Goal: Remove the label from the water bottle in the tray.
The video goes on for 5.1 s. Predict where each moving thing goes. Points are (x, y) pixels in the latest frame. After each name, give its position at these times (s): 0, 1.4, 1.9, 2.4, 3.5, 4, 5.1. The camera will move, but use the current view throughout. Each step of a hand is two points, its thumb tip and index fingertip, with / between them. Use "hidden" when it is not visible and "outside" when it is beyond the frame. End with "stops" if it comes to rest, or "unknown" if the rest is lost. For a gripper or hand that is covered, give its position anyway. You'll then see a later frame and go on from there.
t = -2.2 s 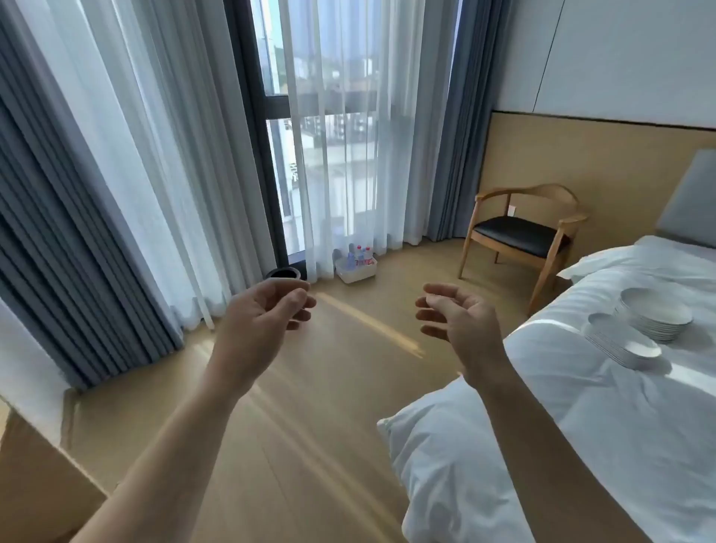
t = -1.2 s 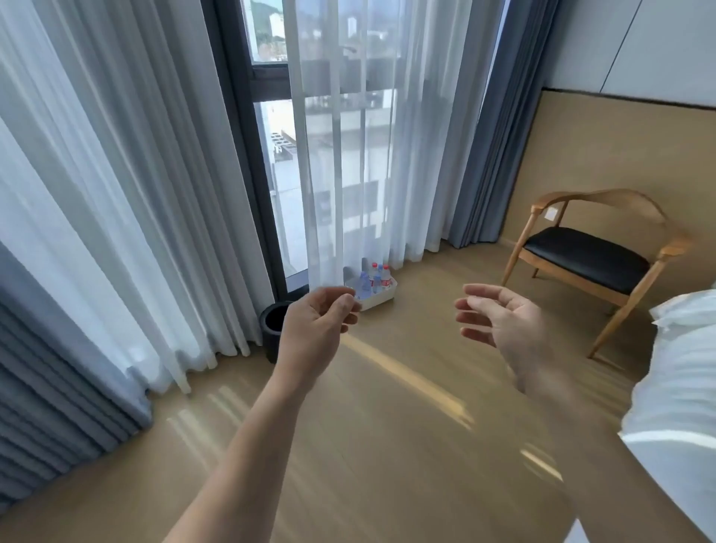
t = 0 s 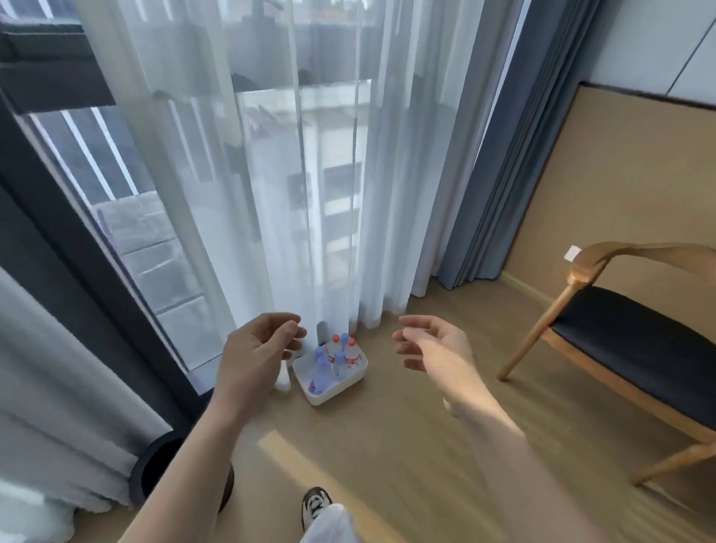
water bottle with purple swirl cap: (323, 375) (323, 375) (323, 375) (324, 366) (332, 359) (329, 370) (331, 368)
small blue-capped water bottle: (320, 358) (320, 358) (320, 358) (320, 358) (320, 358) (320, 358) (319, 340)
purple and blue label: (312, 387) (312, 387) (312, 387) (318, 384) (306, 361) (312, 374) (312, 374)
clear label with blue print: hidden hidden hidden hidden (322, 359) (322, 359) (323, 342)
left hand: (290, 322)/(303, 318) (313, 304)/(317, 302) (309, 367)/(312, 367) (311, 387)/(313, 382) (300, 360)/(298, 361) (302, 356)/(300, 353) (316, 320)/(317, 316)
right hand: (409, 330)/(399, 322) (345, 304)/(341, 302) (320, 364)/(318, 351) (325, 363)/(321, 356) (333, 360)/(328, 353) (333, 371)/(322, 362) (321, 327)/(314, 324)

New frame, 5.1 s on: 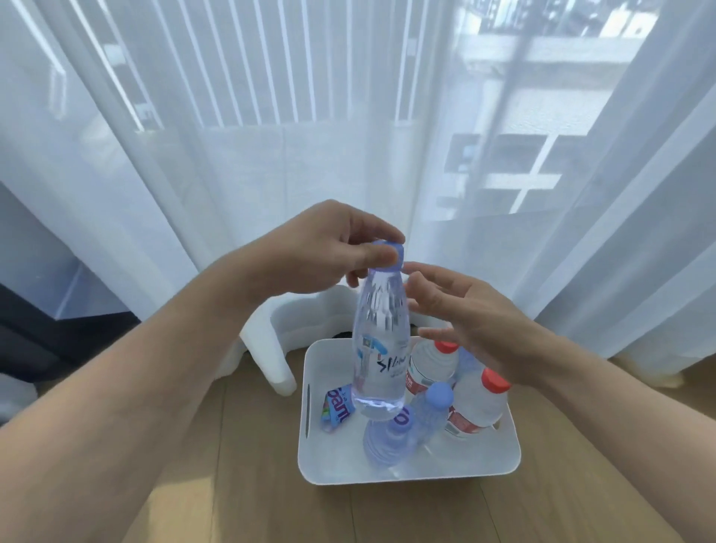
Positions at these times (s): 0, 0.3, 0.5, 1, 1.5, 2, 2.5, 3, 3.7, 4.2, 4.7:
small blue-capped water bottle: (381, 334) (430, 326) (459, 302) (469, 295) (472, 301) (476, 300) (431, 318) (395, 340) (384, 370) stops
small blue-capped water bottle: (430, 412) (430, 412) (430, 412) (430, 412) (430, 412) (430, 412) (430, 412) (430, 412) (430, 412) (431, 413) (448, 379)
clear label with blue print: (383, 358) (433, 345) (464, 318) (465, 309) (445, 309) (335, 292) (338, 368) (339, 429) stops
left hand: (393, 252)/(406, 242) (391, 208)/(395, 206) (433, 298)/(433, 303) (439, 302)/(440, 303) (400, 305)/(404, 304) (327, 323)/(321, 313) (322, 412)/(341, 421) (312, 349)/(320, 349) (327, 327)/(338, 330) (347, 328)/(355, 334) (350, 322)/(358, 329)
right hand: (401, 286)/(386, 267) (428, 280)/(409, 269) (474, 246)/(451, 244) (467, 243)/(468, 243) (468, 226)/(482, 233) (464, 242)/(479, 243) (415, 288)/(435, 271) (393, 343)/(395, 317) (408, 344)/(392, 327) (460, 416)/(445, 390) (460, 351)/(448, 327)

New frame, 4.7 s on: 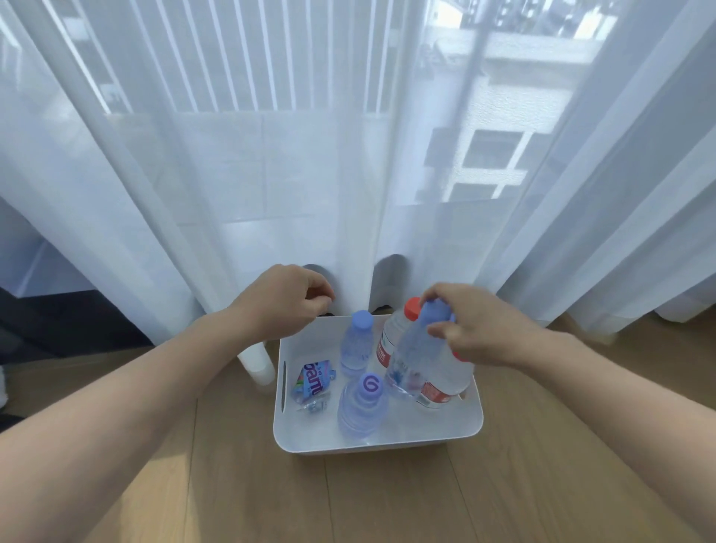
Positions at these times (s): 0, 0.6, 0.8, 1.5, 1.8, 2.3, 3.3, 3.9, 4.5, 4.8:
small blue-capped water bottle: (417, 349) (463, 303) (462, 300) (442, 290) (419, 320) (404, 363) (402, 389) stops
red-capped water bottle: (445, 382) (445, 382) (445, 382) (445, 382) (445, 382) (445, 382) (441, 368) (482, 291) (446, 288) (452, 289)
clear label with blue print: (412, 365) (464, 312) (464, 309) (321, 276) (302, 388) (294, 407) (302, 406) stops
red and white label: (439, 393) (439, 393) (439, 393) (439, 393) (439, 393) (439, 393) (434, 387) (467, 318) (429, 312) (434, 313)
left hand: (323, 295)/(332, 303) (434, 284)/(450, 286) (427, 287)/(433, 290) (328, 312)/(332, 298) (294, 373)/(301, 374) (292, 392)/(292, 391) (326, 341)/(325, 348) (438, 301)/(439, 297) (409, 294)/(412, 281) (410, 295)/(412, 297)
right hand: (428, 320)/(417, 299) (502, 188)/(465, 190) (499, 182)/(460, 188) (449, 226)/(463, 214) (399, 290)/(415, 262) (391, 363)/(387, 336) (440, 367)/(446, 347) (495, 235)/(493, 227) (465, 194)/(465, 209) (470, 192)/(476, 211)

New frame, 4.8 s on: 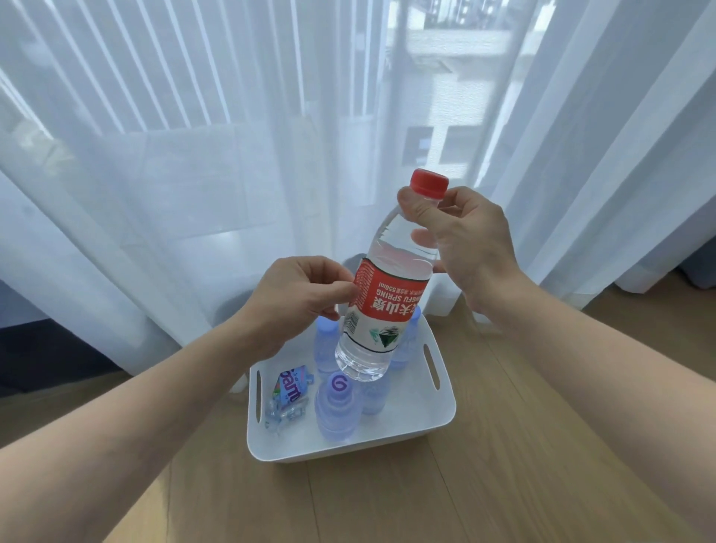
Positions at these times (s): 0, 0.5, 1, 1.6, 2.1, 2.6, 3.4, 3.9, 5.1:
red-capped water bottle: (390, 280) (373, 273) (396, 271) (399, 283) (415, 268) (416, 297) (405, 362) (412, 362) (412, 362)
red-capped water bottle: (341, 339) (341, 339) (341, 339) (341, 339) (341, 339) (341, 339) (341, 339) (341, 339) (358, 255)
red and white label: (381, 306) (359, 317) (364, 311) (339, 290) (291, 300) (263, 348) (280, 353) (275, 371) (287, 394)
red and white label: (356, 353) (356, 353) (356, 353) (356, 353) (356, 353) (356, 353) (356, 353) (356, 353) (366, 277)
left hand: (360, 291)/(360, 292) (320, 349)/(322, 343) (312, 332)/(319, 329) (288, 271)/(285, 270) (240, 285)/(238, 280) (272, 331)/(267, 332) (259, 341)/(265, 321) (270, 349)/(270, 352) (331, 229)/(353, 219)
right hand: (400, 185)/(411, 202) (378, 189)/(420, 213) (399, 180)/(454, 199) (397, 214)/(429, 208) (398, 174)/(444, 182) (407, 234)/(433, 226) (402, 366)/(407, 352) (381, 346)/(405, 330) (401, 184)/(385, 165)

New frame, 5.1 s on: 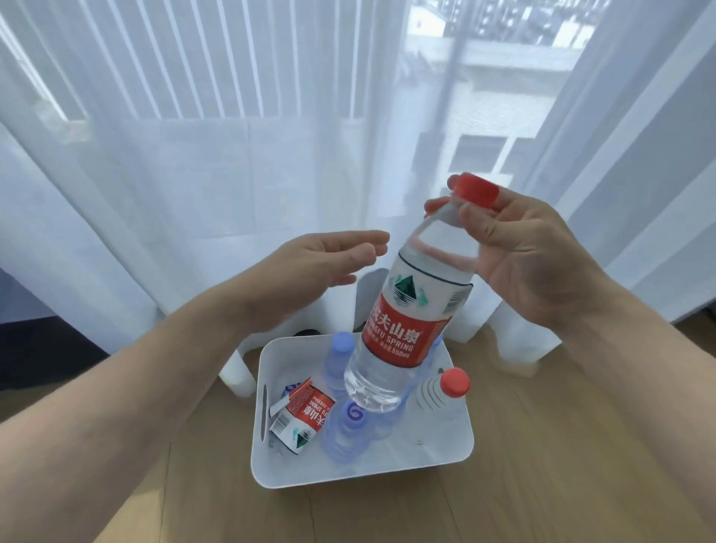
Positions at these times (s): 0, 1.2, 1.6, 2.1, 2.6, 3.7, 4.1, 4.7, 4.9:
small blue-capped water bottle: (432, 353) (432, 353) (432, 353) (432, 353) (432, 353) (432, 353) (425, 348) (494, 240) (494, 272)
red-capped water bottle: (417, 297) (444, 288) (446, 287) (425, 342) (424, 306) (382, 340) (398, 343) stops
clear label with blue print: hidden hidden hidden hidden hidden hidden hidden (474, 262) (477, 289)
red and white label: (413, 313) (423, 303) (373, 265) (323, 317) (299, 371) (302, 385) stops
left hand: (371, 252)/(393, 241) (406, 287)/(406, 290) (320, 253)/(318, 262) (261, 299)/(264, 304) (285, 341)/(291, 349) (296, 345)/(305, 353) (302, 346)/(310, 354) (336, 266)/(352, 266) (418, 246)/(442, 252)
right hand: (460, 215)/(440, 191) (453, 191)/(501, 196) (441, 221)/(458, 181) (461, 270)/(432, 170) (431, 254)/(443, 182) (387, 343)/(379, 307) (422, 363)/(425, 330) (553, 156)/(534, 165) (537, 155)/(494, 160)

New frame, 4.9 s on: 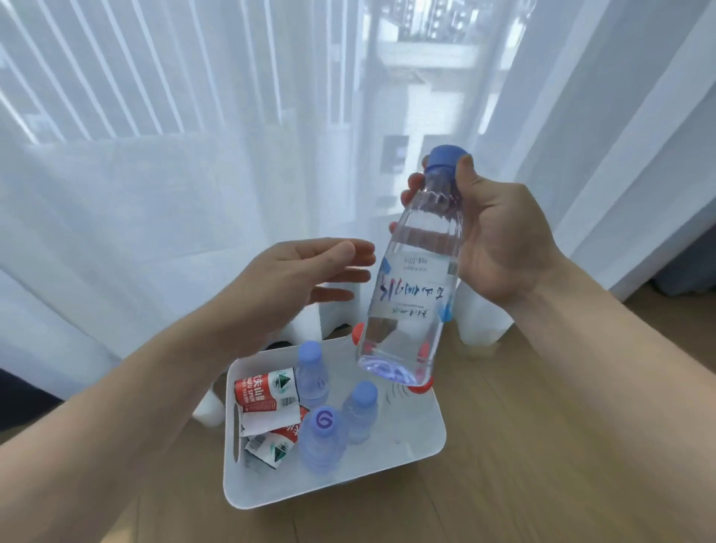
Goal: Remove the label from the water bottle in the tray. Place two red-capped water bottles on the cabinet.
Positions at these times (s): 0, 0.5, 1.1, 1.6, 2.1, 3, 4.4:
small blue-capped water bottle: (417, 271) (403, 290) (398, 292) (397, 290) (405, 284) (405, 329) (395, 360)
red-capped water bottle: (359, 338) (359, 338) (359, 338) (359, 338) (359, 338) (359, 338) (368, 352)
clear label with blue print: (415, 288) (401, 314) (397, 318) (394, 313) (342, 294) (250, 391) hidden
left hand: (354, 252)/(378, 256) (363, 298)/(366, 293) (361, 307)/(373, 301) (357, 307)/(369, 297) (301, 285)/(315, 284) (260, 367)/(264, 374) (373, 376)/(360, 351)
right hand: (452, 159)/(415, 166) (421, 182)/(395, 189) (423, 186)/(394, 189) (422, 181)/(391, 184) (426, 194)/(414, 192) (392, 319)/(399, 286) (399, 429)/(405, 392)

